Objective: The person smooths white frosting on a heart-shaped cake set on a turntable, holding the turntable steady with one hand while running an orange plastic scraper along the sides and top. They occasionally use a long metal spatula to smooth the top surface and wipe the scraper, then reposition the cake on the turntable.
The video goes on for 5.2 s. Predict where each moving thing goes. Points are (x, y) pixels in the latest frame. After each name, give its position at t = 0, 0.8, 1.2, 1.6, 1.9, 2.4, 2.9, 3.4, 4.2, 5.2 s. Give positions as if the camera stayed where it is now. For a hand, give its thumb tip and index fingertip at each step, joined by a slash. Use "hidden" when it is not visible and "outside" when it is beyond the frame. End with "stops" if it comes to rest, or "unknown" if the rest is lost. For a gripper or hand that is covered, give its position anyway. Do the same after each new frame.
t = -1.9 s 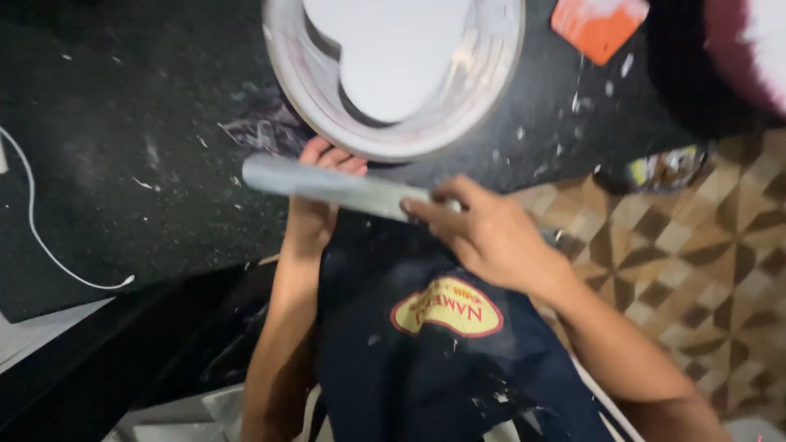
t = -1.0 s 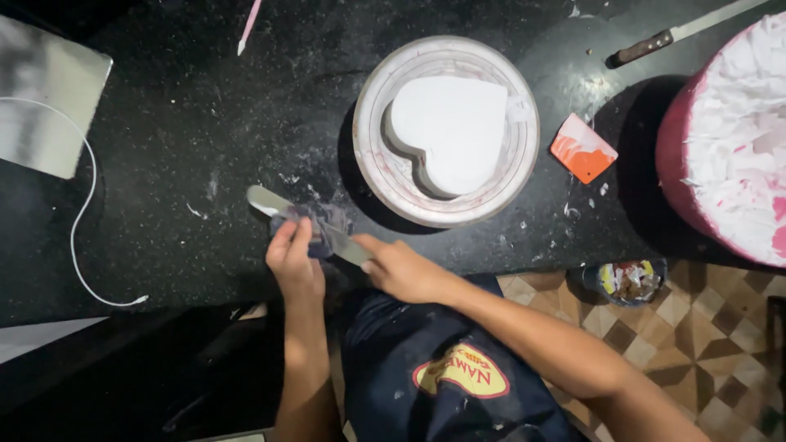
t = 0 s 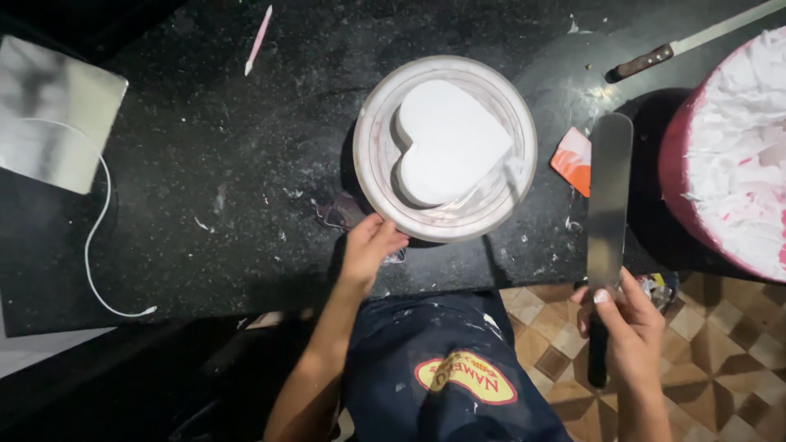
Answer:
long metal spatula: (605, 246) (595, 252) (596, 247) (589, 225) (548, 211) (572, 217) (528, 200) stops
orange plastic scraper: (574, 161) (574, 161) (574, 161) (574, 161) (574, 161) (574, 161) (565, 154) (577, 228) (603, 217) (518, 142)
white heart-shaped cake: (448, 142) (451, 142) (450, 143) (444, 147) (445, 143) (438, 139) (434, 131) (438, 138) (454, 149) (464, 157)
left hand: (388, 220)/(396, 214) (383, 223)/(386, 215) (385, 225)/(389, 218) (401, 231)/(399, 211) (405, 231)/(405, 213) (405, 231)/(404, 215) (396, 229)/(397, 218) (382, 220)/(380, 207) (374, 219)/(371, 206) (375, 224)/(371, 213)
right hand: (599, 293)/(597, 261) (582, 284)/(588, 256) (582, 278)/(588, 251) (580, 273)/(594, 239) (555, 262)/(563, 228) (558, 253)/(576, 225) (542, 180)/(572, 154) (568, 259)/(580, 244) (603, 240)/(613, 235) (515, 171)/(523, 146)

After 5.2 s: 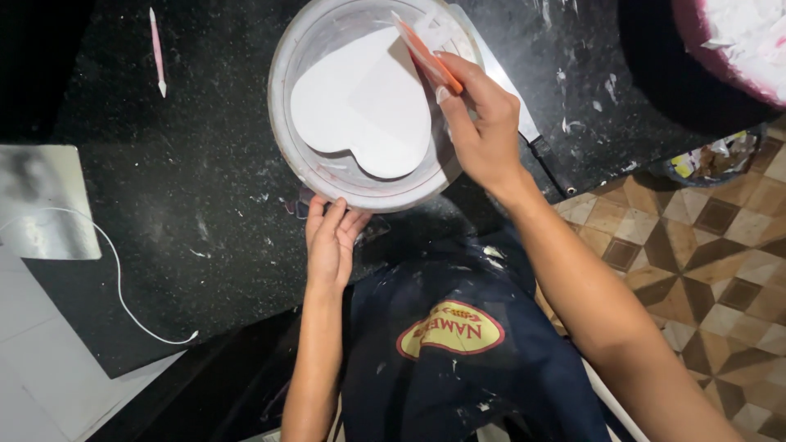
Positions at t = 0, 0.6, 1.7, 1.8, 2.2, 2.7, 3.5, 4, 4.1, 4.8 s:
long metal spatula: (521, 115) (521, 115) (521, 115) (521, 115) (521, 115) (558, 100) (194, 265) (322, 269) (437, 214) (555, 149)
orange plastic scraper: (427, 55) (462, 138) (647, 162) (621, 137) (607, 72) stops
dark purple cloth: (302, 206) (302, 206) (302, 206) (302, 206) (344, 213) (234, 171) (202, 264) (197, 177) (225, 187) (225, 187)
round cake turntable: (377, 98) (375, 95) (364, 84) (371, 75) (371, 75) (371, 75) (371, 75) (371, 75) (371, 75) (353, 86)
white heart-shaped cake: (367, 103) (365, 97) (347, 83) (355, 68) (355, 68) (355, 68) (355, 68) (355, 68) (355, 68) (354, 78)
left hand: (340, 200)/(336, 189) (346, 199)/(340, 189) (333, 201)/(336, 182) (334, 202)/(325, 183) (378, 163)/(334, 142) (255, 140)/(205, 137) (225, 255)/(210, 259) (209, 188)/(189, 188) (243, 168)/(240, 154) (344, 176)/(342, 161)
right hand: (447, 91)/(442, 55) (476, 168)/(477, 139) (664, 177)/(675, 162) (649, 152)/(660, 135) (547, 139)/(570, 99) (564, 137)/(567, 120) (235, 272)/(214, 239) (409, 272)/(391, 239) (487, 252)/(480, 211) (561, 178)/(583, 133)

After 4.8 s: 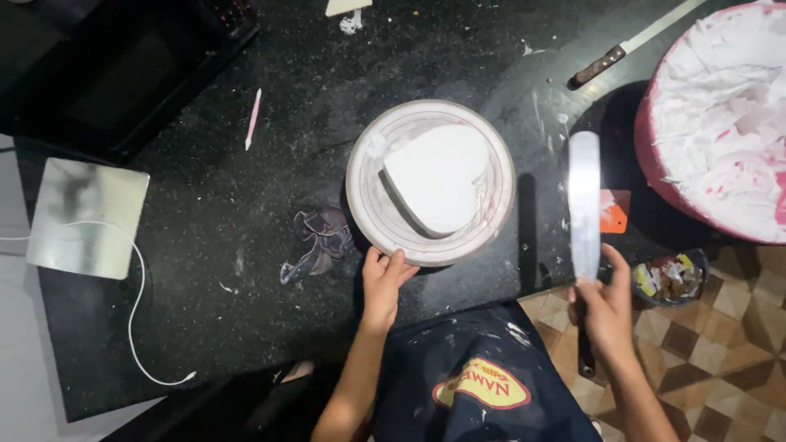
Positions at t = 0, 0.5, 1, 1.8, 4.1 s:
long metal spatula: (586, 252) (539, 226) (521, 201) (474, 215) (399, 173)
round cake turntable: (430, 183) (431, 183) (441, 184) (440, 179) (365, 109)
left hand: (400, 250)/(398, 238) (378, 242)/(379, 236) (387, 246)/(387, 239) (397, 250)/(396, 245) outside/(281, 432)
right hand: (582, 278)/(597, 247) (539, 262)/(552, 235) (526, 246)/(533, 221) (489, 256)/(491, 232) (433, 158)/(445, 144)

